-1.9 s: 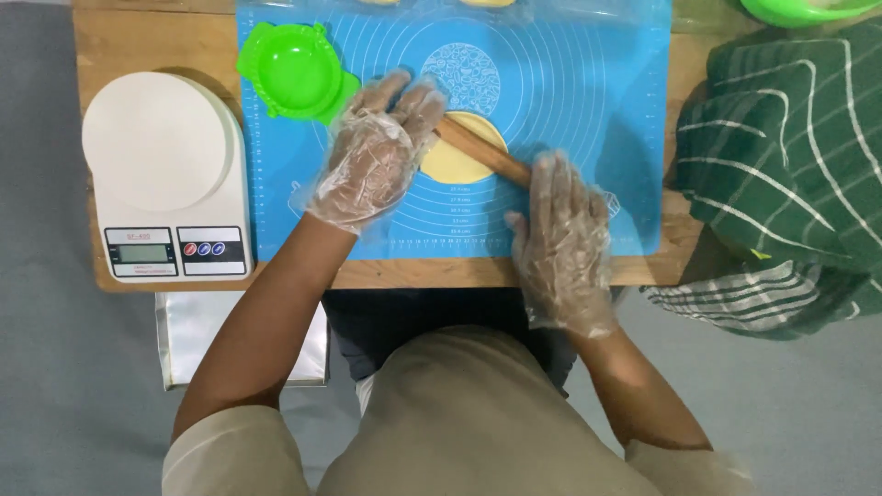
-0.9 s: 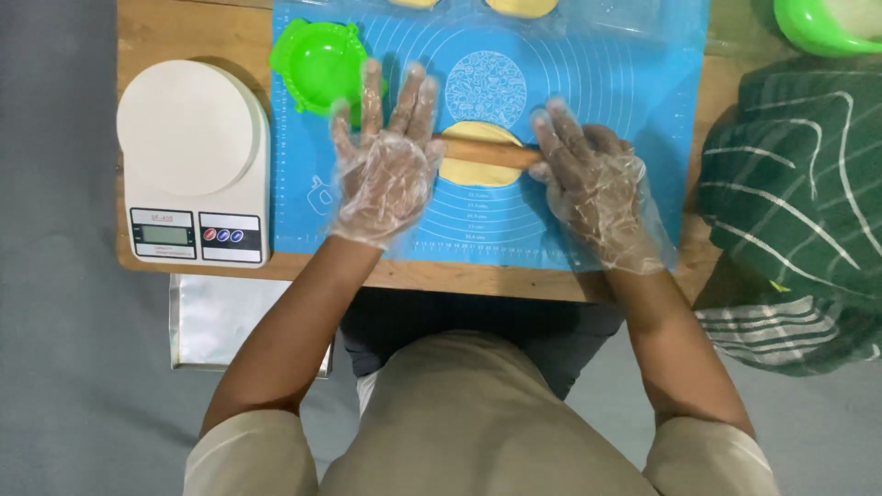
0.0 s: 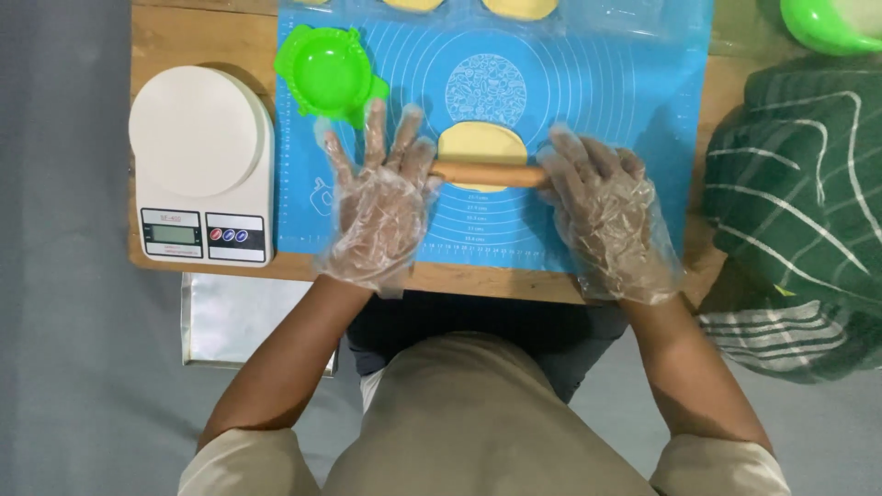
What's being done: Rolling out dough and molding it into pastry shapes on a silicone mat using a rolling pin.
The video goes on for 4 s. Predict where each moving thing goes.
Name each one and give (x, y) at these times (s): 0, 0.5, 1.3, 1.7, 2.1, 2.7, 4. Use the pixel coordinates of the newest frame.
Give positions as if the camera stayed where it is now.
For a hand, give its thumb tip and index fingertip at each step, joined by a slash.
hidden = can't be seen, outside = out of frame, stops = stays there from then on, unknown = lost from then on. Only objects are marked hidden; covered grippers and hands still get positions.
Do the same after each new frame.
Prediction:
wooden rolling pin: (492, 175) (482, 138) (479, 132) (491, 120) (504, 124) (516, 130) (519, 146)
left hand: (447, 166)/(436, 106) (443, 91)/(441, 26) (399, 102)/(434, 63) (428, 91)/(458, 59) (450, 116)/(460, 69) (470, 133)/(484, 114) (411, 116)/(435, 57)
right hand: (545, 176)/(543, 153) (520, 138)/(527, 82) (529, 150)/(525, 119) (530, 136)/(544, 91) (545, 132)/(547, 96) (593, 129)/(554, 90) (574, 194)/(577, 159)

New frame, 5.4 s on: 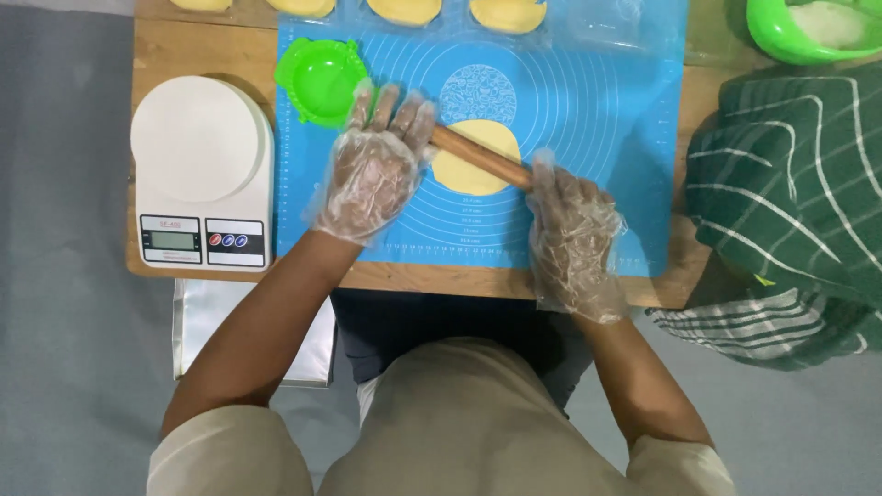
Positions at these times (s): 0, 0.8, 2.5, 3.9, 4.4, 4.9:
wooden rolling pin: (482, 157) (485, 169) (475, 160) (505, 140) (503, 182) (492, 200)
left hand: (437, 145)/(435, 100) (432, 189)/(425, 154) (429, 181)/(424, 134) (469, 151)/(464, 102) (428, 148)/(456, 133) (383, 119)/(403, 114)
right hand: (535, 189)/(538, 157) (539, 172)/(538, 147) (534, 156)/(520, 134) (545, 156)/(563, 98) (549, 231)/(553, 191) (547, 242)/(548, 213)

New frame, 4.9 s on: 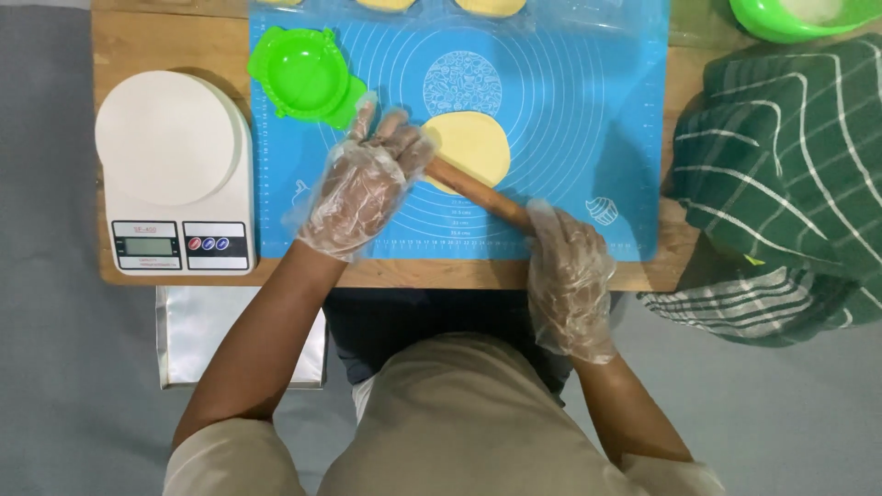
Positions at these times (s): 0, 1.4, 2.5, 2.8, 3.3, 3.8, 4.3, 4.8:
wooden rolling pin: (478, 193) (466, 172) (456, 114) (464, 127) (478, 136) (480, 149) (487, 170) (493, 139)
left hand: (363, 113)/(383, 108) (411, 196)/(408, 161) (398, 138)/(396, 127) (402, 149)/(398, 162) (383, 157)/(377, 152) (424, 181)/(429, 137) (431, 169)/(450, 137) (426, 39)/(411, 50)
right hand: (536, 233)/(535, 204) (515, 185)/(521, 142) (517, 82)/(511, 42) (521, 118)/(523, 62) (534, 147)/(536, 91) (543, 150)/(549, 108) (535, 205)/(553, 184) (537, 203)/(544, 165)

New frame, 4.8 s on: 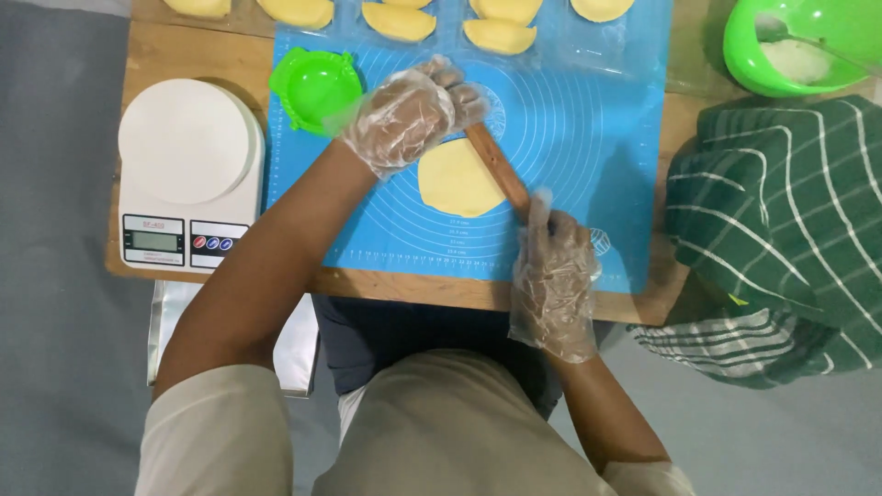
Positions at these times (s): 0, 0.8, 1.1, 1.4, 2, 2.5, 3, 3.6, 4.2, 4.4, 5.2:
wooden rolling pin: (498, 165) (479, 175) (477, 184) (472, 183) (466, 184) (471, 190) (476, 202) (468, 211) (486, 188) (473, 215) (472, 182)
left hand: (442, 69)/(427, 78) (407, 89)/(405, 89) (394, 123)/(385, 117) (380, 124)/(400, 101) (355, 161)/(378, 148) (418, 227)/(426, 202) (424, 229)/(419, 190) (425, 206)/(436, 163) (438, 186)/(450, 147) (423, 193)/(428, 180) (384, 131)/(418, 93)
right hand: (536, 229)/(544, 193) (541, 235)/(505, 201) (522, 234)/(520, 204) (524, 216)/(524, 184) (531, 180)/(516, 162) (523, 176)/(511, 155) (519, 192)/(526, 164) (529, 243)/(517, 213) (527, 235)/(555, 184) (536, 260)/(530, 226) (541, 245)/(512, 212)

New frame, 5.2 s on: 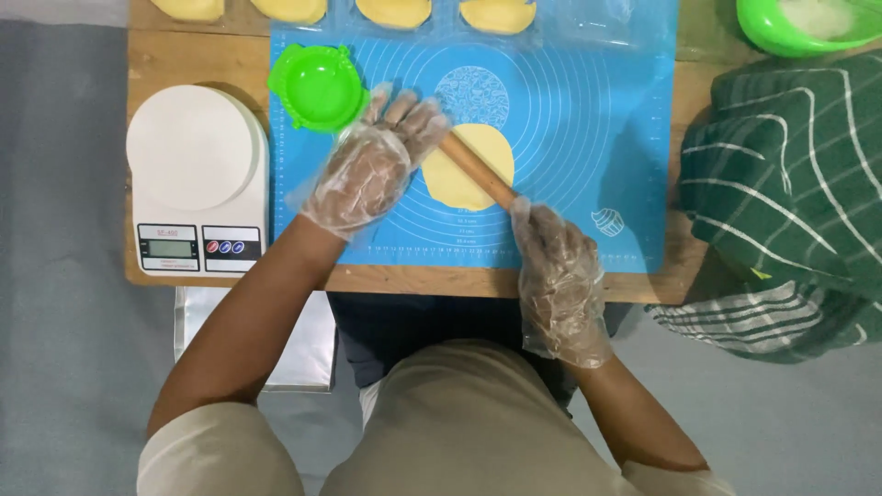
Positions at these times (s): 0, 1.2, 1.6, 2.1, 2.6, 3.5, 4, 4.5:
wooden rolling pin: (480, 172) (476, 173) (474, 181) (478, 185) (459, 212) (493, 155) (501, 172) (492, 206)
left hand: (387, 126)/(418, 85) (412, 183)/(415, 143) (426, 221)/(427, 209) (434, 211)/(434, 170) (428, 190)/(429, 153) (443, 170)/(465, 138) (433, 179)/(450, 138) (394, 139)/(412, 129)
right hand: (553, 232)/(522, 200) (524, 186)/(531, 143) (527, 153)/(514, 132) (517, 185)/(530, 163) (507, 241)/(491, 211) (546, 180)/(538, 127) (559, 189)/(567, 148) (552, 242)/(549, 210)

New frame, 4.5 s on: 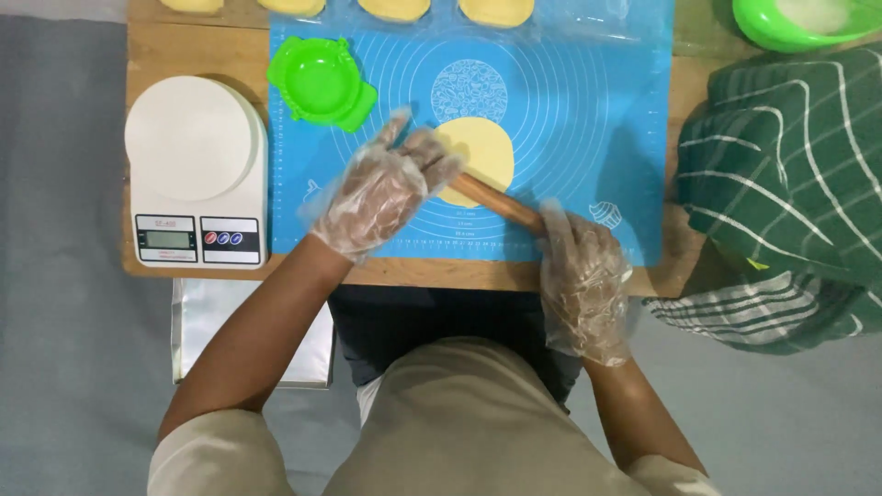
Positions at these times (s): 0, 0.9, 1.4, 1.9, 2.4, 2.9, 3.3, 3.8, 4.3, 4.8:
wooden rolling pin: (491, 198) (479, 168) (477, 178) (468, 176) (474, 170) (469, 165) (467, 157) (474, 172) (486, 183) (489, 145)
left hand: (394, 130)/(412, 119) (422, 60)/(432, 58) (418, 81)/(436, 67) (412, 144)/(437, 112) (384, 133)/(401, 97) (412, 192)/(411, 153) (393, 201)/(410, 163) (417, 226)/(428, 194) (425, 232)/(439, 200) (443, 163)/(441, 105)
right hand: (550, 235)/(547, 202) (508, 248)/(483, 211) (513, 265)/(492, 212) (525, 226)/(512, 187) (552, 183)/(528, 158) (526, 151)/(517, 128) (512, 138)/(501, 112) (526, 134)/(505, 122) (530, 142)/(520, 133) (531, 169)/(547, 115)

